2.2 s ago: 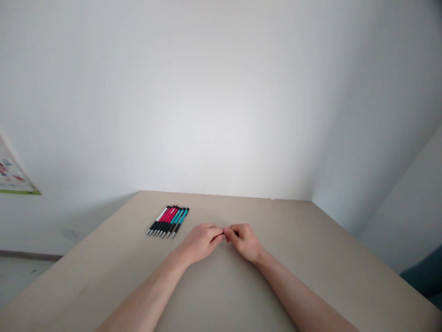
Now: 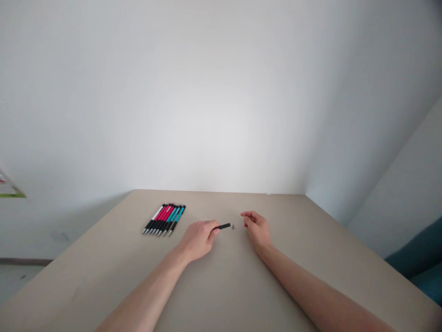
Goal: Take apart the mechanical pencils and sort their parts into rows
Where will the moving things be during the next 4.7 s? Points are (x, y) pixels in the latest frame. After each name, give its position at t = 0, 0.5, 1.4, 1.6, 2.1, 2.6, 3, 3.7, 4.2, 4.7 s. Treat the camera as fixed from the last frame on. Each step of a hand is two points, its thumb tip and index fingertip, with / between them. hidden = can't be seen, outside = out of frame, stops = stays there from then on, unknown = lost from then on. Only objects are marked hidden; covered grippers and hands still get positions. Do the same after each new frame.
black rubber grip sleeve: (224, 226) (224, 229) (244, 218) (240, 225) (235, 240) (235, 246) (235, 250) stops
thin black pen tube: hidden hidden (216, 229) (215, 230) (215, 231) (214, 231) (216, 230) (227, 231) stops
left hand: (217, 230)/(219, 234) (222, 232)/(226, 234) (223, 229)/(226, 233) (222, 228)/(226, 233) (223, 230)/(227, 233) (223, 231)/(227, 234) (214, 236)/(224, 237) (225, 233)/(224, 236) (226, 234)/(221, 246) (222, 231)/(226, 232)
right hand: (246, 218)/(242, 216) (228, 226)/(227, 231) (242, 220)/(241, 220) (238, 228)/(234, 228) (240, 245)/(230, 241) (242, 255)/(228, 243) (244, 260)/(227, 244) (231, 227)/(234, 242) (232, 228)/(235, 241) (233, 228)/(238, 244)

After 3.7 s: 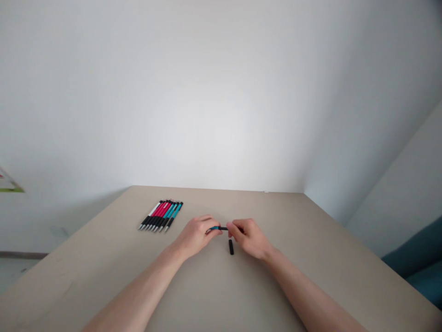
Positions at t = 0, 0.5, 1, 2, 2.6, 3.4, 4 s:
left hand: (221, 230)/(220, 232) (223, 231)/(217, 243) (219, 227)/(222, 229) (219, 223)/(218, 224) (211, 219)/(212, 229) (220, 228)/(225, 226) (220, 229)/(223, 230)

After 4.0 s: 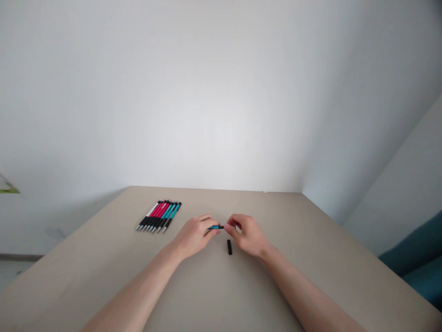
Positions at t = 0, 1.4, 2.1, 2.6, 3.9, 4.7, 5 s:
black rubber grip sleeve: (229, 247) (229, 247) (229, 247) (229, 247) (231, 268) stops
thin black pen tube: (222, 227) (223, 224) (225, 224) (231, 219) (230, 237) stops
left hand: (218, 229)/(221, 230) (214, 227)/(218, 230) (216, 228)/(218, 232) (216, 229)/(216, 236) (227, 264)/(237, 276) (218, 229)/(219, 241) (218, 231)/(218, 243)
right hand: (227, 226)/(228, 231) (228, 222)/(227, 225) (232, 225)/(223, 225) (236, 216)/(230, 218) (233, 236)/(227, 239) (239, 252)/(227, 256) (239, 262)/(227, 266)

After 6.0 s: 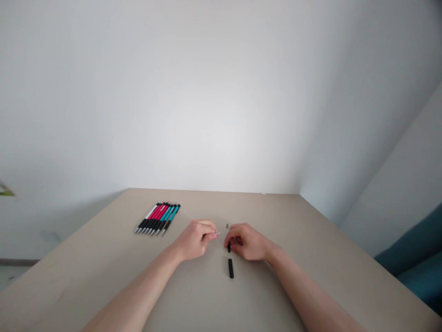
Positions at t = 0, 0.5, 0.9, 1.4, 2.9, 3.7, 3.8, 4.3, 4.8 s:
small metal spring: (218, 233) (221, 231) (224, 230) (224, 229) (222, 229) (223, 228) (224, 228) (223, 228) (229, 225)
left hand: (216, 233)/(216, 245) (219, 235)/(221, 244) (217, 230)/(219, 239) (216, 227)/(217, 234) (219, 232)/(215, 239) stops
right hand: (236, 247)/(226, 250) (224, 237)/(225, 243) (227, 228)/(227, 234) (228, 229)/(225, 231) (224, 229)/(227, 237) (226, 230)/(223, 234) (227, 232)/(223, 234) (224, 232)/(222, 233) (233, 223)/(230, 226)

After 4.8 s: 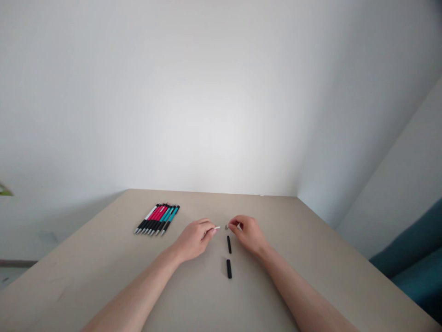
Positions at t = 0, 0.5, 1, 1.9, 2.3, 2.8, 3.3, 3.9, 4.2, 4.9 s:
thin white pen refill: (215, 228) (227, 260) (230, 270) (215, 231) (214, 232) (213, 229) (215, 229) (218, 229) (220, 227) (222, 227)
left hand: (216, 230)/(215, 239) (222, 260)/(234, 262) (226, 266)/(237, 275) (219, 232)/(219, 235) (218, 232)/(219, 232) (214, 228)/(215, 232) (212, 228)/(215, 233) (214, 230)/(220, 233) (215, 229)/(218, 232) (214, 226)/(216, 231)
right hand: (232, 224)/(229, 228) (229, 232)/(228, 235) (230, 244)/(225, 247) (223, 229)/(224, 234) (224, 230)/(225, 235) (231, 229)/(229, 232) (230, 233)/(229, 236) (226, 232)/(224, 232) (229, 226)/(228, 230) (229, 229)/(227, 231)

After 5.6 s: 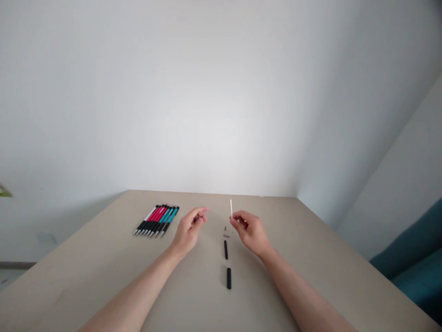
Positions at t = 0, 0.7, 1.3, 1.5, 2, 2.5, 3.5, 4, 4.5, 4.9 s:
teal pen barrel: (197, 219) (198, 227) (204, 221) (203, 221) (201, 221) (200, 218) (219, 216) (225, 225) (227, 223) hidden
thin white pen refill: (231, 211) (236, 213) (240, 220) (241, 222) (241, 250) (242, 258) stops
left hand: (204, 218)/(209, 212) (204, 219)/(212, 220) (209, 221)/(210, 214) (209, 221)/(210, 214) (208, 220)/(210, 214) (206, 217)/(209, 214) (210, 217)/(211, 214) (218, 227)/(220, 227) (218, 228)/(220, 229) (217, 227)/(217, 227)
right hand: (232, 220)/(231, 223) (237, 222)/(232, 219) (242, 224)/(235, 222) (242, 225)/(235, 225) (243, 246)/(236, 248) (239, 241)/(235, 243) (235, 216)/(232, 216) (232, 216)/(229, 213) (232, 217)/(230, 215) (242, 213)/(234, 212)

